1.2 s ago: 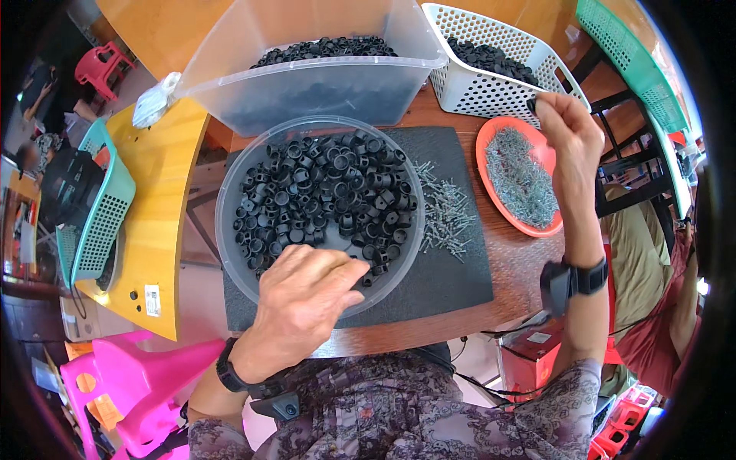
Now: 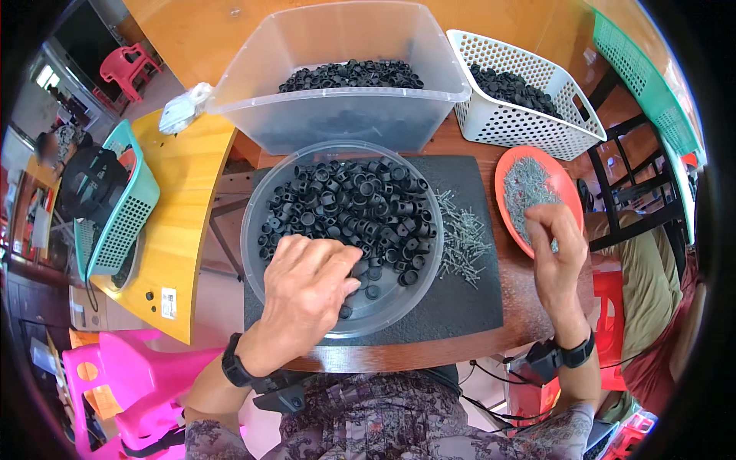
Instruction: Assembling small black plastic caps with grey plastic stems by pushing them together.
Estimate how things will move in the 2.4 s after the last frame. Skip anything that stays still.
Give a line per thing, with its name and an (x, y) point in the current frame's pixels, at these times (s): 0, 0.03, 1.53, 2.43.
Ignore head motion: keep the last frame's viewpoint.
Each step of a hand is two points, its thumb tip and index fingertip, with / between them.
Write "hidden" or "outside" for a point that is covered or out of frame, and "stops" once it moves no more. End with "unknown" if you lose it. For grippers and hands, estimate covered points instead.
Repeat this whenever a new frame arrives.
small black plastic cap: hidden hidden (386, 297) (368, 292)
left hand: (351, 284)/(356, 256) (352, 281)/(357, 252) (373, 288)/(371, 276) (362, 286)/(373, 270)
right hand: (538, 220)/(538, 216) (534, 226)/(534, 222) (382, 315)/(388, 282) (438, 312)/(439, 289)

